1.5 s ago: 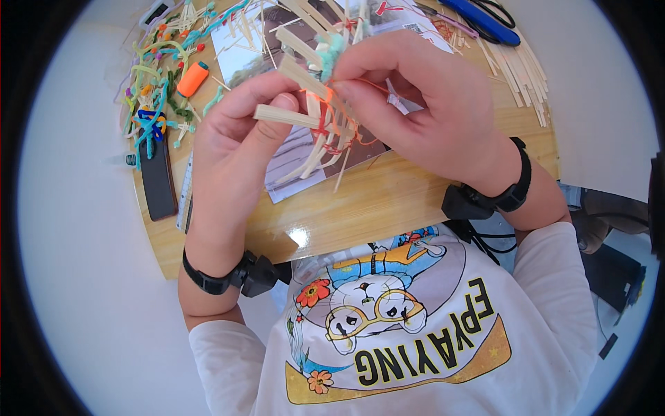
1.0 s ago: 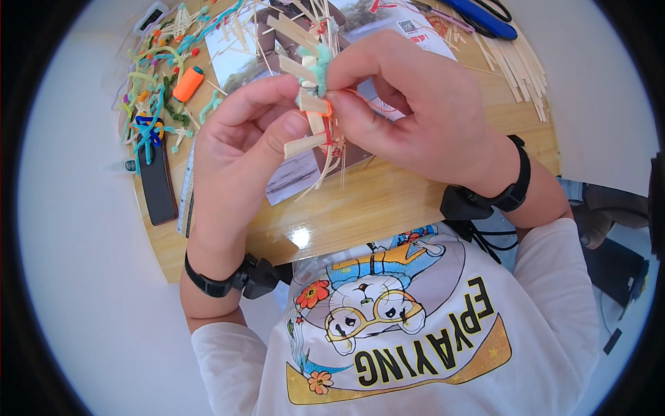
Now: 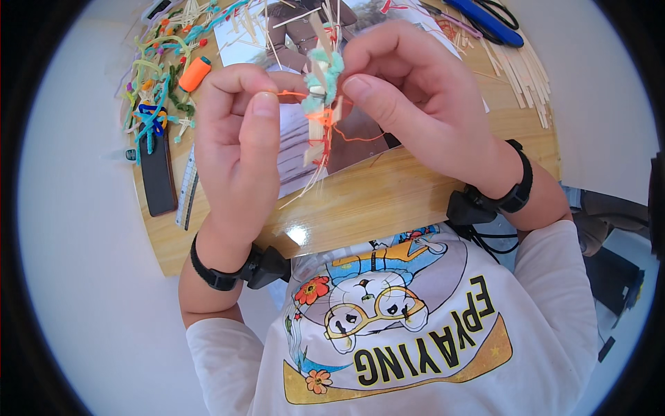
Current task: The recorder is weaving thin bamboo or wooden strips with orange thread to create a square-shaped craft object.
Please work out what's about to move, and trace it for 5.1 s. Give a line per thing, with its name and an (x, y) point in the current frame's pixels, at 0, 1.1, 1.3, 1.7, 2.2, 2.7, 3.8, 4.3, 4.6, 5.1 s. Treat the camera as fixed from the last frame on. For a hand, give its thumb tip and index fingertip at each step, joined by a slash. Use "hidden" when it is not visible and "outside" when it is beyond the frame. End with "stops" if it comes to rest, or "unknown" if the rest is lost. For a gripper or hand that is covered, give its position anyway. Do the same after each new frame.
woven bamboo strip lattice: (323, 88) (287, 138) (287, 138) (287, 138) (284, 98) (299, 88) (297, 91) (295, 88) stops
orange thread: (291, 95) (302, 97) (298, 86) (284, 93) (310, 48) (367, 57) (409, 86) (419, 93) (597, 125) (425, 116)
left hand: (272, 98)/(271, 81) (243, 76)/(268, 65) (272, 84)/(285, 78) (253, 80)/(260, 75) (320, 143)/(307, 129) (293, 131)/(286, 122) (288, 142)/(282, 135) (306, 137)/(298, 124) (322, 133)/(312, 127) (316, 132)/(307, 130)
right hand: (354, 93)/(341, 77) (347, 53)/(322, 33) (293, 85)/(274, 87) (300, 106)/(293, 120) (329, 34)/(321, 48) outside unknown

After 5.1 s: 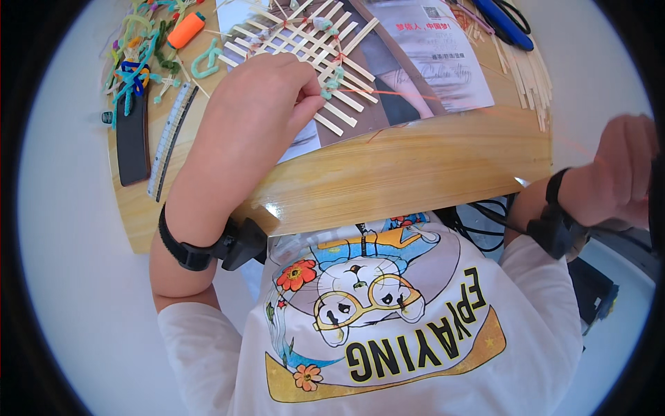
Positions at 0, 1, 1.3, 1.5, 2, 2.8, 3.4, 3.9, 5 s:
woven bamboo strip lattice: (294, 46) (327, 10) outside outside outside (332, 8) (349, 32) (340, 34) (327, 29)
orange thread: (436, 98) (337, 60) (351, 100) (317, 18) (331, 38) (317, 60) (318, 73) (339, 83) (381, 42)
left hand: (311, 100)/(302, 97) (289, 36)/(297, 26) (292, 41)/(299, 26) (324, 65)/(302, 18) (285, 38)/(266, 26) (286, 45)/(271, 39) (293, 64)/(305, 31) (313, 72)/(300, 50) (288, 51)/(273, 29)

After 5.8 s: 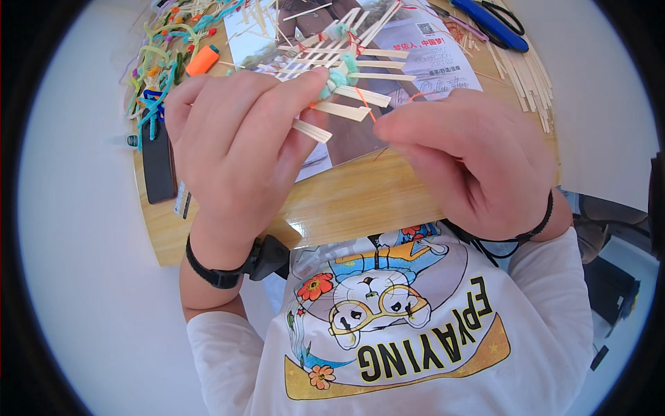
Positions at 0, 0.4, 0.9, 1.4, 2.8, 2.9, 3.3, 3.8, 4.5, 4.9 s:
woven bamboo strip lattice: (317, 64) (330, 79) (330, 76) (322, 68) (215, 18) (219, 12) (238, 20) (253, 22) (242, 31) (248, 28)
orange thread: (367, 106) (334, 94) (363, 94) (373, 75) (370, 37) (376, 35) (447, 13) (332, 83) (319, 76) (345, 75)
left hand: (294, 100)/(313, 76) (306, 97)/(291, 82) (321, 105)/(303, 93) (294, 92)/(282, 75) (185, 53)/(178, 54) (189, 48)/(181, 52) (209, 63)/(191, 57) (228, 62)/(204, 47) (243, 81)/(222, 57) (238, 84)/(222, 64)
right hand: (415, 130)/(391, 123) (363, 151)/(354, 135) (377, 104)/(371, 91) (406, 78)/(393, 66) (504, 46)/(485, 30) (508, 44)/(490, 26) (576, 220)/(495, 85) (529, 407)/outside (378, 147)/(353, 125) (314, 87)/(298, 64)

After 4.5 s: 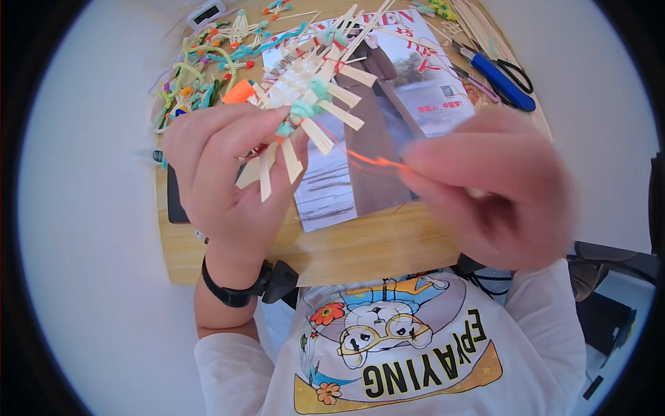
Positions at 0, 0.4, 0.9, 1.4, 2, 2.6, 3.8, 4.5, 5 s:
woven bamboo strip lattice: (299, 88) (307, 88) (319, 101) (329, 108) (335, 115) (335, 109) (334, 114) (329, 112) (337, 116)
orange thread: (379, 161) (393, 150) (410, 82) (351, 155) (336, 155) (326, 157) (319, 171) (327, 151) (340, 131)
left hand: (293, 135)/(283, 114) (288, 137)/(284, 121) (305, 143)/(301, 123) (323, 137)/(305, 121) (324, 144)/(306, 124) (310, 125)/(295, 104) (312, 143)/(298, 119) (313, 138)/(304, 115) (320, 141)/(298, 126)
right hand: (416, 220)/(406, 210) (362, 157)/(355, 138) (440, 109)/(429, 85) (365, 160)/(372, 154) (359, 167)/(360, 154) (363, 168)/(363, 152) (352, 178)/(365, 168) (364, 160)/(373, 151) (368, 148)/(390, 137)

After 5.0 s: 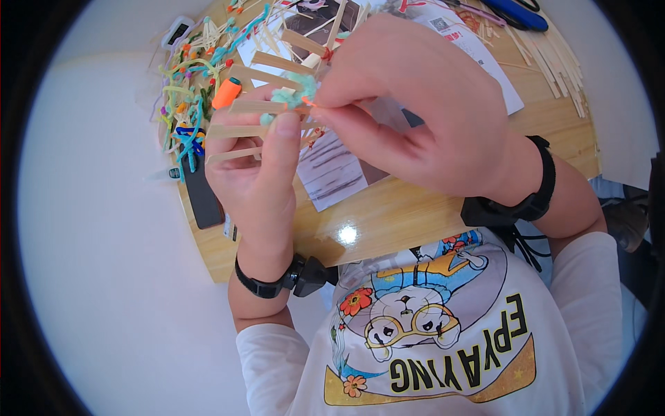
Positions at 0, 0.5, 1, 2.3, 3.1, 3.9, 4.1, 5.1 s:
woven bamboo strip lattice: (299, 88) (300, 84) (305, 83) (302, 84) (285, 105) (324, 99) (325, 106) (322, 91)
orange thread: (309, 103) (311, 102) (312, 97) (298, 101) (355, 152) (329, 134) (341, 143) (347, 138)
small pink-handled scissors: (478, 12) (478, 12) (478, 12) (478, 12) hidden outside (345, 82) (365, 106)
left hand: (288, 120)/(261, 113) (292, 116)/(264, 108) (307, 127)/(276, 119) (298, 119)/(272, 102) (246, 141)/(233, 141) (284, 122)/(268, 124) (288, 122)/(271, 122) (312, 127)/(282, 122)
right hand: (328, 115)/(341, 95) (330, 103)/(335, 96) (318, 103)/(336, 100) (308, 113)/(325, 118) (412, 5)/outside outside (438, 58)/(356, 45) (435, 99)/(363, 85)

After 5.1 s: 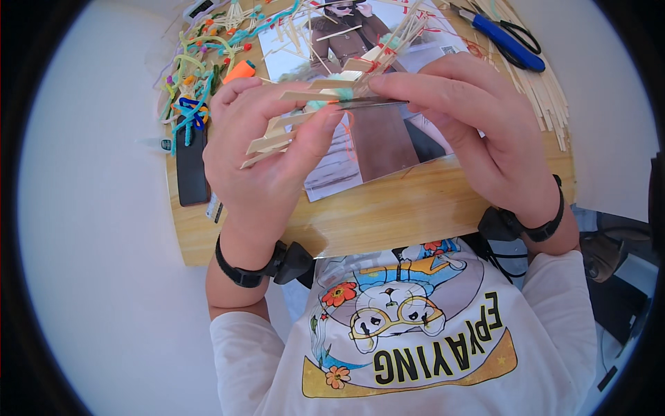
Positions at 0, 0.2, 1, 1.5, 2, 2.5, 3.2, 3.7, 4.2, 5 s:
woven bamboo strip lattice: (348, 83) (343, 82) (347, 81) (336, 84) (336, 79) (337, 77) (329, 71) (349, 71) (345, 83) (352, 105)
small pink-handled scissors: (387, 101) (384, 101) (381, 101) (368, 109) (375, 104) (368, 113) (368, 119) (460, 56) (550, 11) (385, 88)
left hand: (330, 113)/(307, 101) (329, 115)/(309, 98) (327, 113)/(307, 95) (320, 121)/(307, 92) (322, 109)/(298, 89) (311, 118)/(303, 90) (314, 113)/(309, 80) (303, 131)/(299, 121) (334, 162)/(334, 176) (318, 109)/(304, 81)
right hand: (441, 109)/(389, 84) (440, 112)/(387, 84) (436, 116)/(389, 83) (424, 122)/(372, 88) (426, 116)/(381, 81) (420, 133)/(372, 92) (415, 136)/(361, 93) (461, 84)/(448, 56) (560, 25)/(544, 14) (446, 104)/(409, 80)

